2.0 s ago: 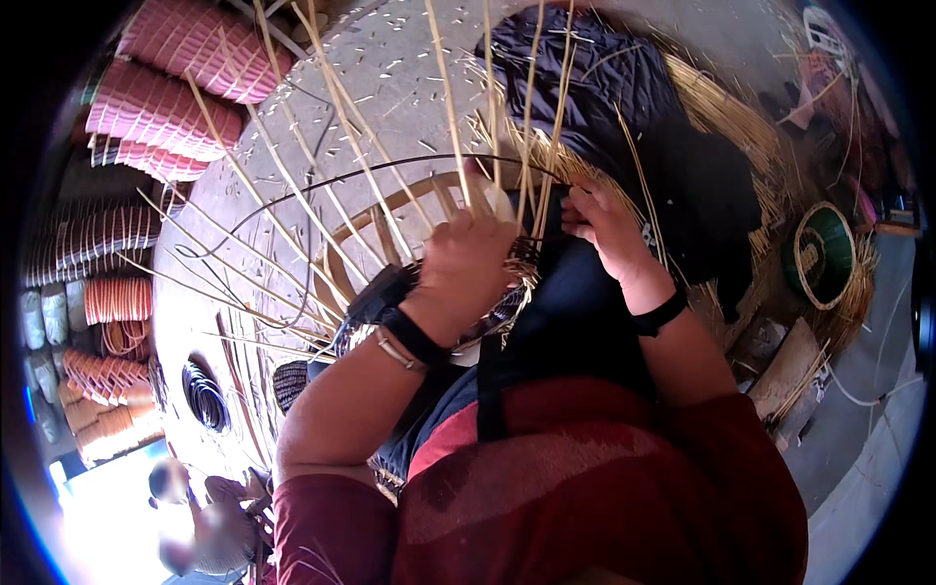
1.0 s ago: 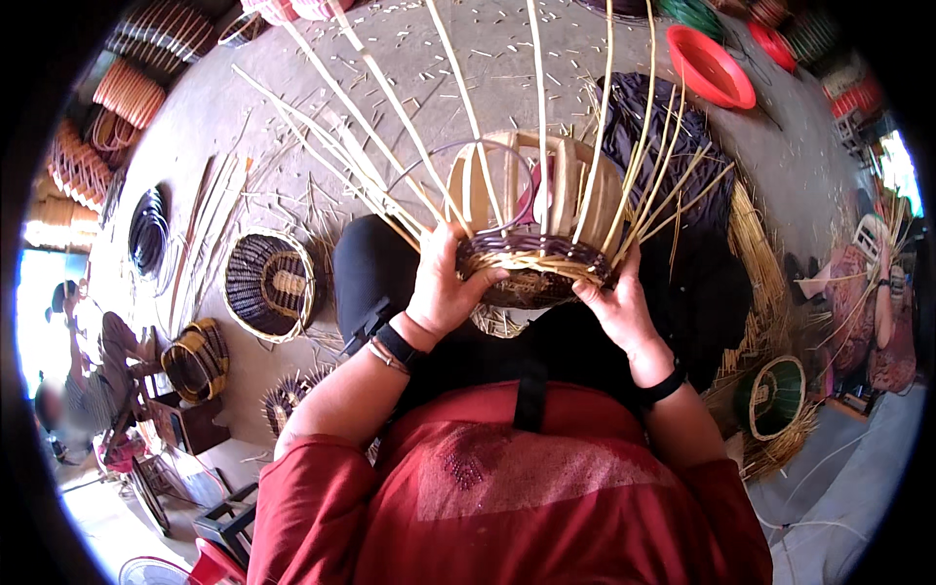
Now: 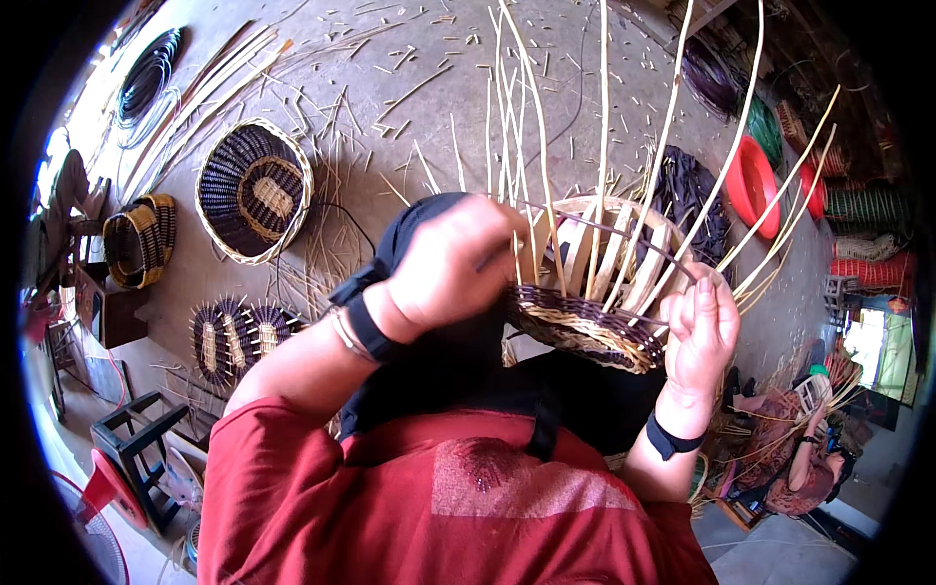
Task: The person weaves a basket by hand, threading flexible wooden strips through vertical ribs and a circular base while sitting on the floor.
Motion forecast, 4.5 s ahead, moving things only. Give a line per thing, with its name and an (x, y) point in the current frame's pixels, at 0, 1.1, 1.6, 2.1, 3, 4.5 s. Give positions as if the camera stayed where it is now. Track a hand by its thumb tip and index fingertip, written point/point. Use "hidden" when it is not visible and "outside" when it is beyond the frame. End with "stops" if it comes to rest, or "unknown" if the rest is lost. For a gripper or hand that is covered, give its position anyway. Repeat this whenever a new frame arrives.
unfinished wicker basket on wooden mold: (597, 285) (601, 281) (605, 280) (597, 273) (599, 269) (620, 275)
long dark purple weaving strip: (607, 228) (621, 131) (593, 168) (586, 134) (593, 85) (709, 145)
left hand: (527, 271)/(539, 248) (565, 18)/(553, 26) (538, 99)/(543, 131) (516, 190)/(523, 185) outside (697, 67)/(712, 43)
right hand: (720, 287)/(698, 269) (672, 294)/(661, 287) (670, 302)/(654, 301) (684, 305)/(668, 304) (678, 299)/(656, 307) (715, 294)/(687, 289)

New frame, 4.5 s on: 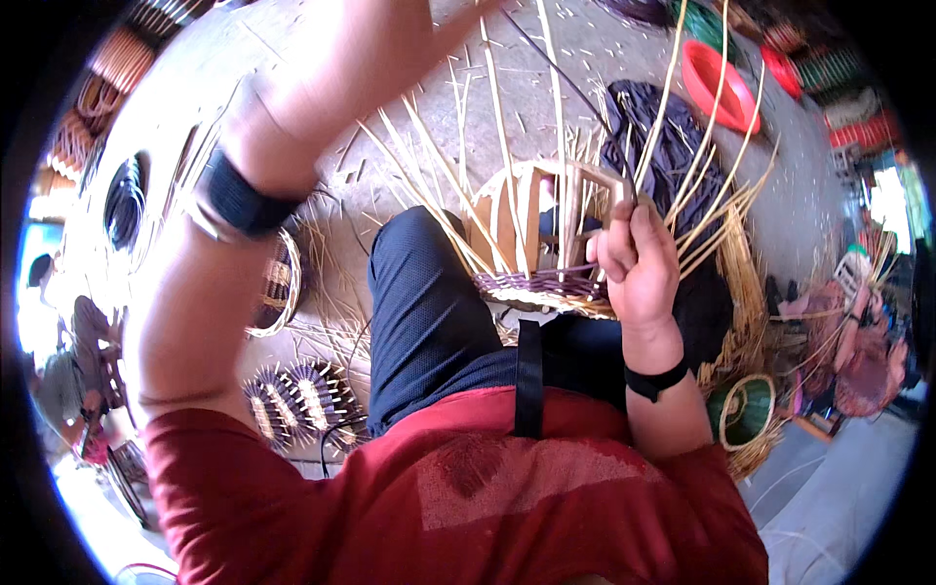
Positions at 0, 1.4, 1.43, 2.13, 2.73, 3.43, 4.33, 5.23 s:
unfinished wicker basket on wooden mold: (548, 241) (596, 220) (593, 220) (586, 218) (574, 228) (591, 221) (549, 206) (533, 165)
long dark purple weaving strip: (563, 76) (654, 118) (654, 121) (598, 100) (589, 112) (583, 164) (584, 118) (582, 42)
left hand: (498, 13)/outside (590, 287)/(634, 251) (590, 290)/(634, 255) (585, 296)/(620, 259) (393, 35)/(394, 28) (610, 326)/(640, 309) (588, 287)/(600, 273) (548, 261)/(580, 198)
right hand: (658, 218)/(624, 226) (710, 289)/(694, 269) (714, 280)/(698, 261) (705, 276)/(691, 267) (693, 268)/(683, 265) (666, 310)/(654, 311) (651, 268)/(638, 265) (706, 248)/(737, 183)

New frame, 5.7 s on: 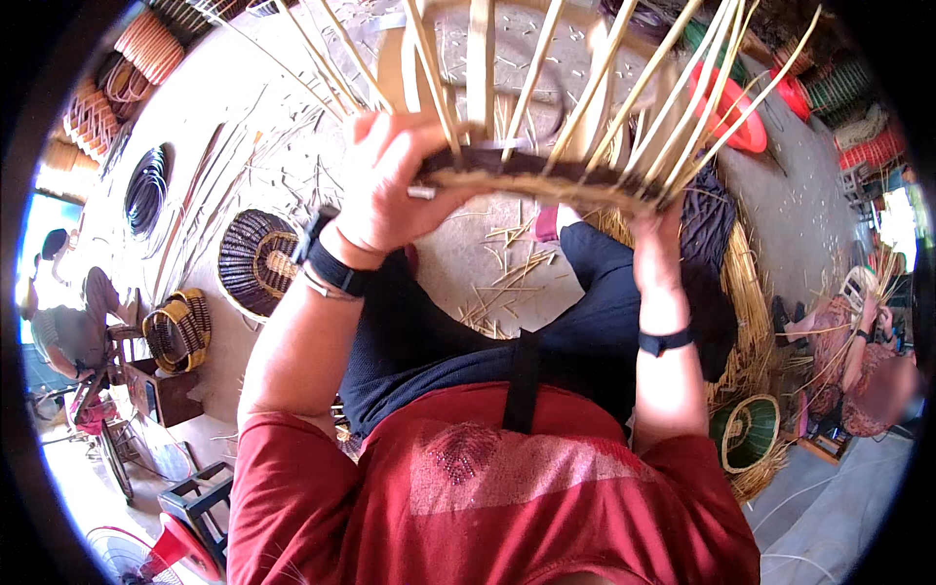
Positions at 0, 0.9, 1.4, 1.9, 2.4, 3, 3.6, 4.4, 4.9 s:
unfinished wicker basket on wooden mold: (534, 110) (514, 235) (518, 238) (520, 233) (511, 224) (538, 215) (528, 211) (544, 217) (529, 215)
long dark purple weaving strip: (541, 66) (475, 153) (502, 186) (452, 96) (505, 45) (516, 78) (512, 28) (508, 111) (544, 97)
left hand: (494, 200)/(484, 140) (527, 297)/(535, 252) (467, 228)/(471, 213) (347, 40)/(347, 36) (481, 153)/(485, 117) (545, 220)/(574, 213) (559, 274)/(559, 220) (411, 79)/(415, 73) outside
right hand: (662, 220)/(679, 176) (580, 182)/(584, 152) (613, 214)/(602, 206) (603, 227)/(596, 224) (640, 192)/(614, 209) (655, 223)/(638, 220) (573, 127)/(569, 113) (632, 229)/(618, 233) (657, 218)/(638, 224)

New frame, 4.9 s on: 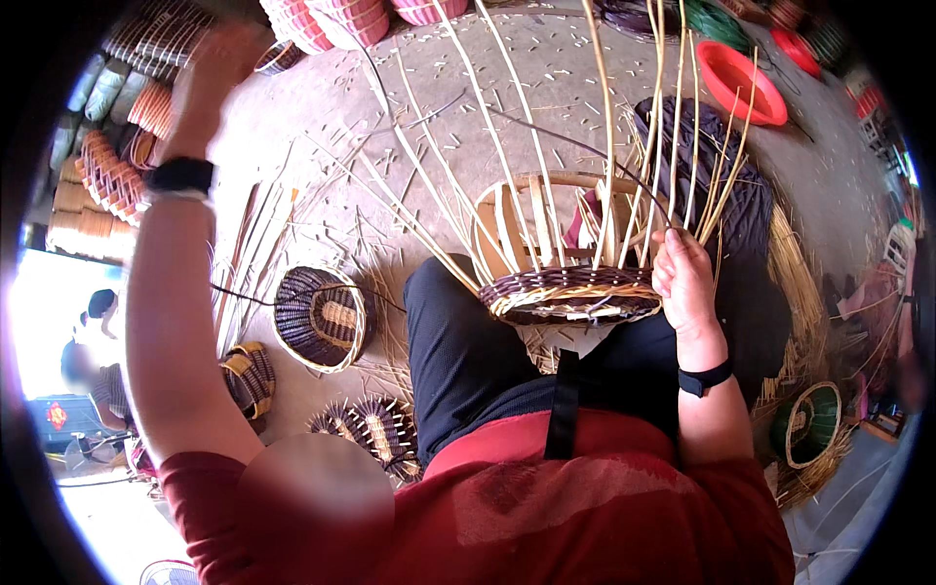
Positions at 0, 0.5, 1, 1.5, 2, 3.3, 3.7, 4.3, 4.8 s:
unfinished wicker basket on wooden mold: (565, 252) (537, 247) (583, 260) (585, 241) (589, 243) (599, 252) (578, 252) stops
long dark purple weaving strip: (556, 135) (480, 107) (587, 134) (632, 107) hidden (577, 156) (579, 141) (640, 100) (698, 125)
left hand: (280, 71)/(289, 53) (347, 35)/(342, 31) (553, 208)/(564, 186) (617, 323)/(631, 258) (615, 307)/(637, 262) (605, 269)/(627, 222) (479, 46)/(475, 51) (637, 92)/(698, 48) (654, 49)/(640, 14)
right hand: (689, 235)/(672, 244) (676, 245)/(661, 254) (685, 248)/(664, 257) (700, 202)/(684, 201) (704, 229)/(724, 191) (710, 254)/(707, 258) (704, 258)/(704, 267) (707, 262)/(703, 266) (721, 280)/(710, 289)

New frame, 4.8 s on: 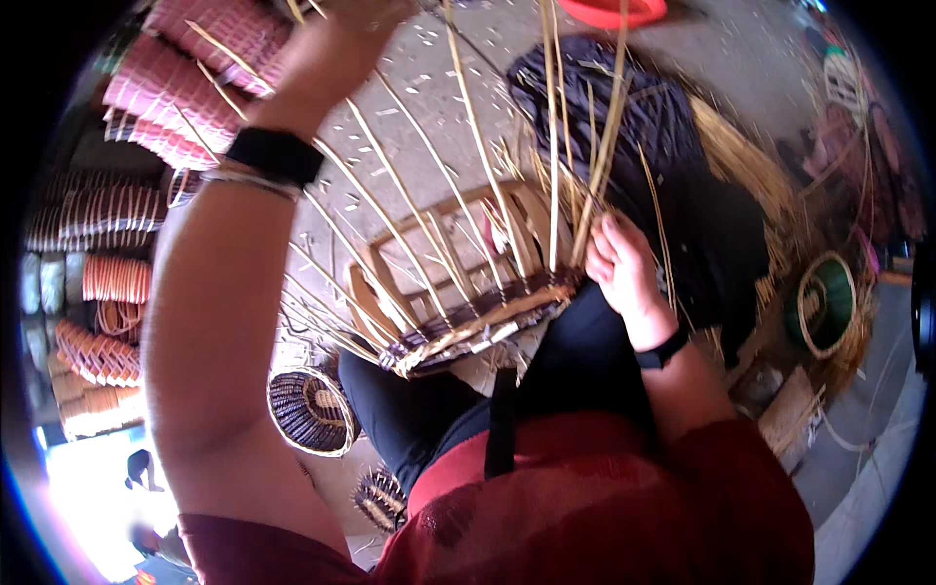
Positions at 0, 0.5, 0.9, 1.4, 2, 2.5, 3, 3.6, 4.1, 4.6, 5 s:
unfinished wicker basket on wooden mold: (461, 285) (471, 276) (459, 272) (451, 272) (383, 223) (471, 298) (459, 312) (445, 333) (440, 329) (439, 334) (418, 343)
long dark purple weaving strip: (505, 88) (636, 157) (469, 106) (459, 142) (132, 292) (329, 260) (334, 281) (304, 222) (297, 211) (338, 219) (313, 205)
left hand: (415, 41)/(390, 12) (511, 152)/(539, 69) (561, 306)/(572, 267) (569, 294)/(570, 278) (387, 277)/(318, 237) (490, 363)/(453, 344) (510, 368)/(478, 339) (253, 195)/(276, 180) (204, 184)/(234, 178) unknown
right hand: (624, 232)/(617, 247) (647, 240)/(634, 242) (594, 191)/(584, 193) (637, 245)/(639, 224) (505, 265)/(525, 181) (571, 303)/(577, 252) (462, 312)/(430, 249) (463, 277)/(477, 286) (458, 289)/(476, 297) (465, 290)/(474, 308) (480, 273)/(465, 295)

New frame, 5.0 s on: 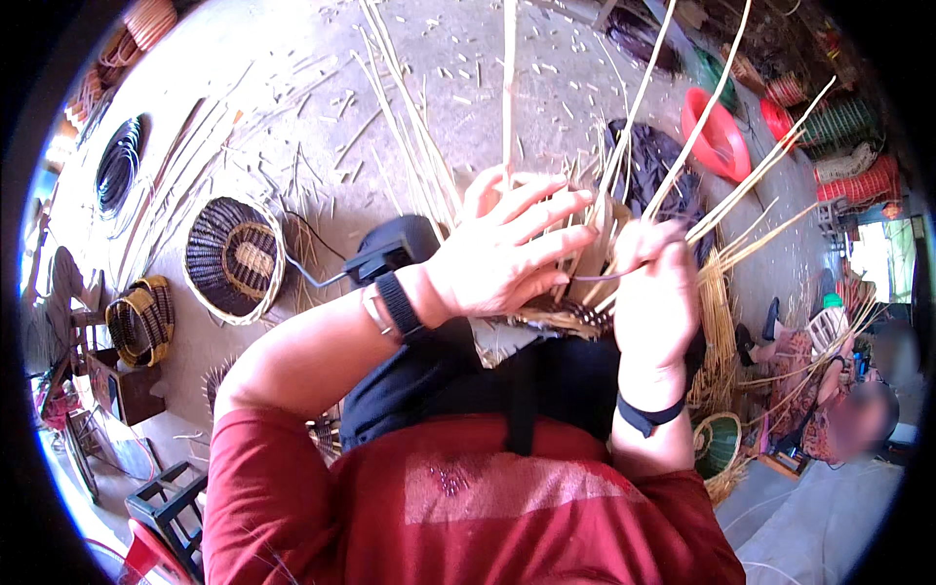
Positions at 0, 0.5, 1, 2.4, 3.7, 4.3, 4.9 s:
unfinished wicker basket on wooden mold: (541, 256) (564, 256) (559, 251) (571, 246) (535, 245) stops
long dark purple weaving strip: (614, 88) (622, 178) (497, 71) (663, 210) (618, 132) (612, 123) (721, 164)
left hand: (569, 270)/(599, 222) (576, 248)/(583, 224) (550, 331)/(569, 266) (558, 316)/(595, 296) (596, 141)/(607, 98) (652, 89)/(607, 98) (843, 87)/(808, 92)
right hand: (704, 254)/(664, 255) (738, 320)/(712, 301) (732, 157)/(709, 135) (670, 349)/(655, 333) (634, 310)/(631, 310) (633, 311)/(618, 317) (633, 316)/(613, 322)

